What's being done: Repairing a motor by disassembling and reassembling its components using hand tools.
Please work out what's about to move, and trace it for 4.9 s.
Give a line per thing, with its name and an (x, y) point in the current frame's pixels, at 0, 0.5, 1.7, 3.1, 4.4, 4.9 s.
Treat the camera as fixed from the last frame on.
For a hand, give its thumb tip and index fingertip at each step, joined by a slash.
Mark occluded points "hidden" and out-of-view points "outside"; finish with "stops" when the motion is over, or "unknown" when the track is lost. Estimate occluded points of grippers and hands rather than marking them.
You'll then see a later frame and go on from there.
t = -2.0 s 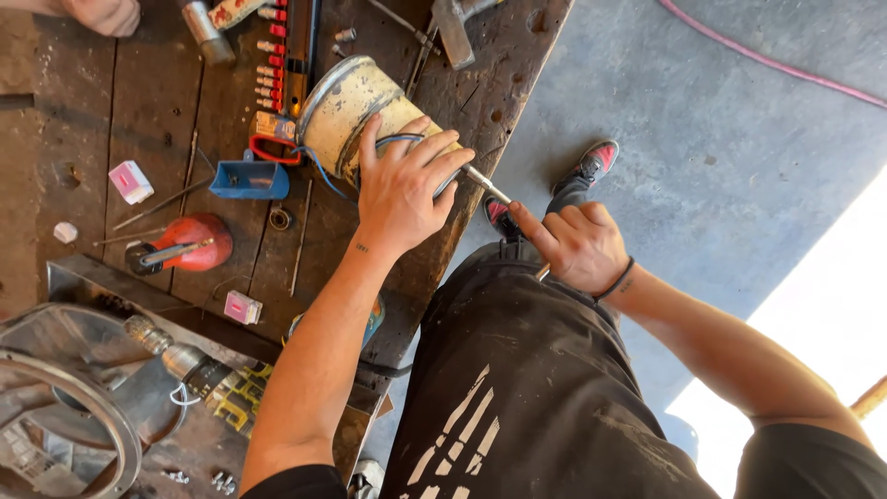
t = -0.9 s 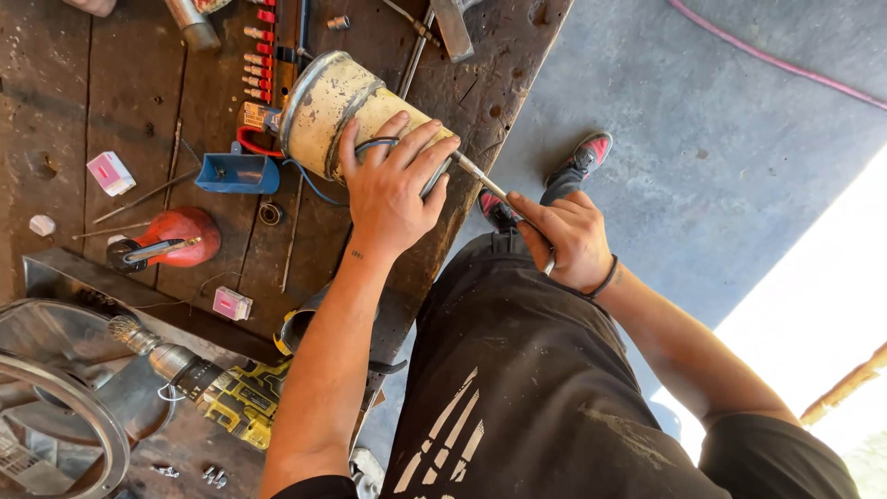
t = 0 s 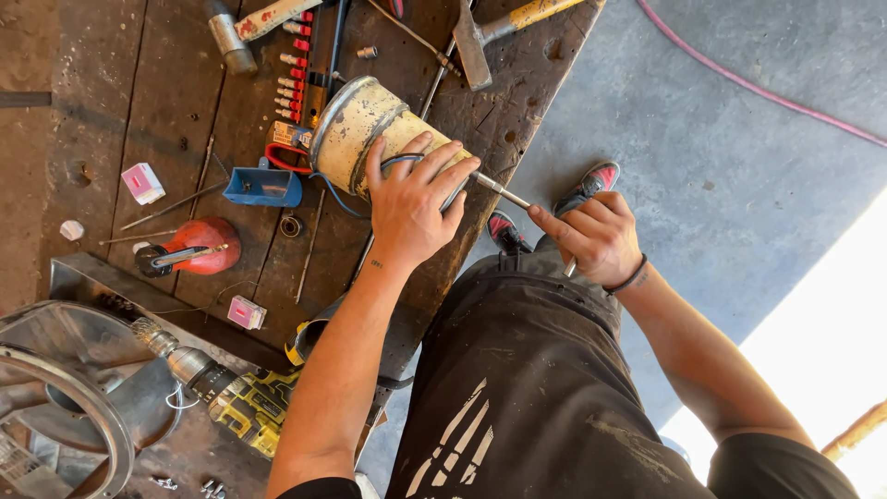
cream cylindrical motor with wires: (388, 150) (389, 144) (400, 157) (404, 150) (434, 100) (426, 89)
steel T-handle socket wrench: (527, 207) (530, 211) (546, 232) (554, 223) (528, 224) (508, 213)
left hand: (461, 191)/(478, 163) (461, 188)/(480, 160) (531, 205)/(529, 201) (533, 203)/(539, 197) (497, 116)/(501, 97) (461, 95)/(471, 53)
right hand: (559, 229)/(534, 210) (553, 220)/(530, 210) (576, 226)/(567, 267) (563, 246)/(561, 214) (547, 245)/(536, 220) (534, 242)/(523, 218)

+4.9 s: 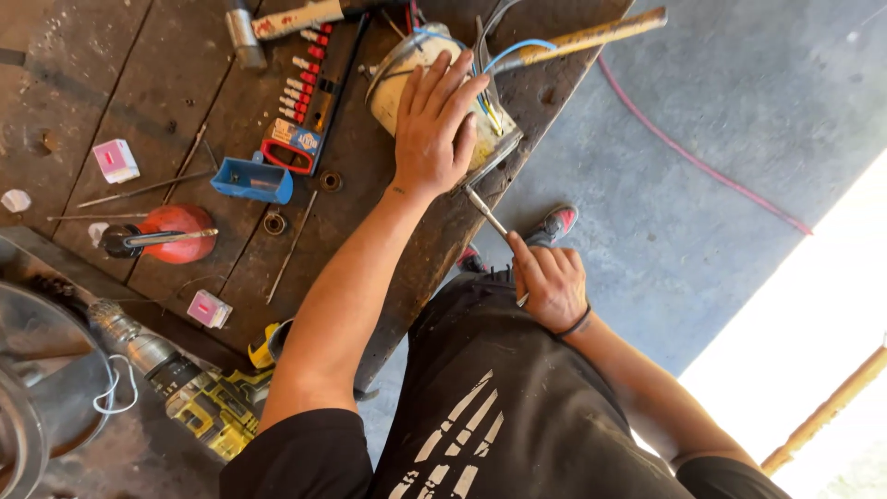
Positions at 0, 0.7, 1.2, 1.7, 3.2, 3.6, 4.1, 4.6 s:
cream cylindrical motor with wires: (443, 104) (439, 106) (442, 115) (444, 119) (446, 110) (445, 115) (418, 145) (375, 187)
steel T-handle socket wrench: (499, 229) (509, 236) (525, 241) (515, 226) (535, 245) (506, 230) (522, 244) (494, 233)
left hand: (475, 114)/(488, 79) (481, 125)/(493, 86) (506, 246)/(486, 214) (511, 239)/(490, 214) (524, 210)/(505, 207) (477, 134)/(483, 89) (423, 193)/(419, 159) (448, 195)/(440, 171)
right hand: (519, 258)/(513, 234) (539, 248)/(507, 232) (571, 229)/(528, 222) (514, 257)/(524, 228) (519, 267)/(531, 238) (519, 266)/(527, 250) (539, 271)/(532, 248) (515, 259)/(505, 241)

